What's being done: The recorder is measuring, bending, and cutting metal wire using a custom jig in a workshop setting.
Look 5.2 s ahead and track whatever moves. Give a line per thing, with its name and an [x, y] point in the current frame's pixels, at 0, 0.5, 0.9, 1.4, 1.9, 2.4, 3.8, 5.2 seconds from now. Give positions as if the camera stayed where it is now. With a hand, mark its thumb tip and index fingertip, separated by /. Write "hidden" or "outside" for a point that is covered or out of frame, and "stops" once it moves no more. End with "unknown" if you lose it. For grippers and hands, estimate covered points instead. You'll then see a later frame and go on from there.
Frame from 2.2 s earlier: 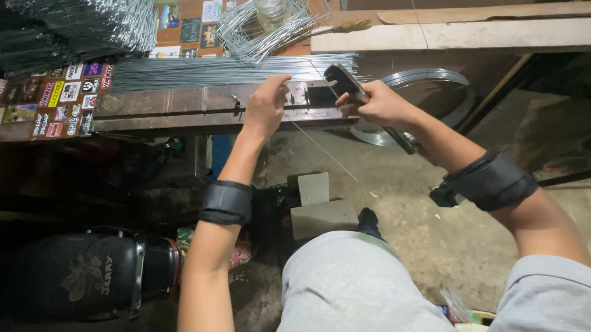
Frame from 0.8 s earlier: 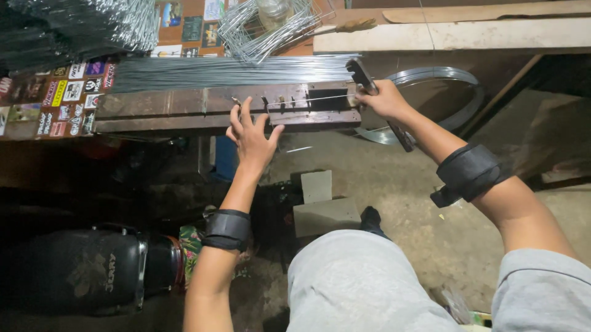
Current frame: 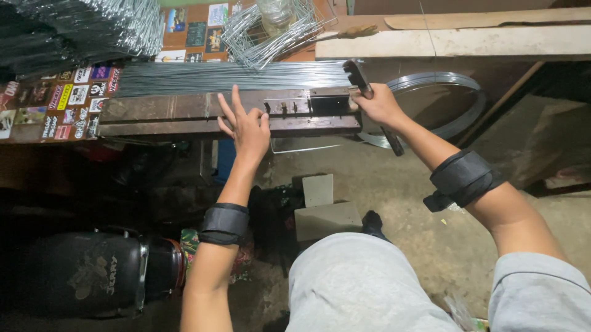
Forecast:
notched metal bending bar: [374, 106] [377, 109] [393, 93] [429, 61] [396, 43] [363, 41] [363, 49] [409, 90]
left hand: [267, 115]/[264, 122] [269, 123]/[267, 109] [273, 121]/[268, 109] [278, 127]/[270, 111] [277, 131]/[267, 111] [274, 129]/[266, 113] [272, 132]/[265, 113] [274, 127]/[266, 107]
right hand: [355, 97]/[364, 100] [354, 99]/[364, 102] [367, 87]/[380, 93] [410, 72]/[409, 76] [382, 65]/[386, 67] [361, 64]/[367, 65] [364, 67]/[365, 68] [400, 104]/[404, 99]

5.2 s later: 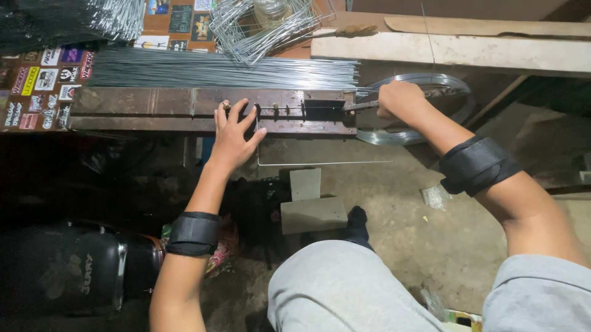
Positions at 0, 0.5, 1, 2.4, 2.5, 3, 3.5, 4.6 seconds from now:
bent steel wire: [258, 136] [258, 137] [258, 138] [238, 90] [242, 96] [257, 133] [257, 137] [254, 141]
notched metal bending bar: [402, 100] [404, 118] [399, 130] [419, 89] [417, 93] [397, 108] [392, 106] [410, 81]
left hand: [264, 132]/[255, 111] [266, 133]/[256, 112] [265, 133]/[255, 112] [243, 97]/[246, 88] [245, 108]/[246, 91] [259, 137]/[255, 111] [258, 138]/[254, 120] [262, 133]/[254, 115]
right hand: [392, 113]/[396, 109] [384, 123]/[393, 120] [380, 129]/[388, 128] [405, 91]/[391, 83] [401, 95]/[385, 82] [382, 111]/[371, 100] [367, 109]/[366, 104] [394, 92]/[392, 83]

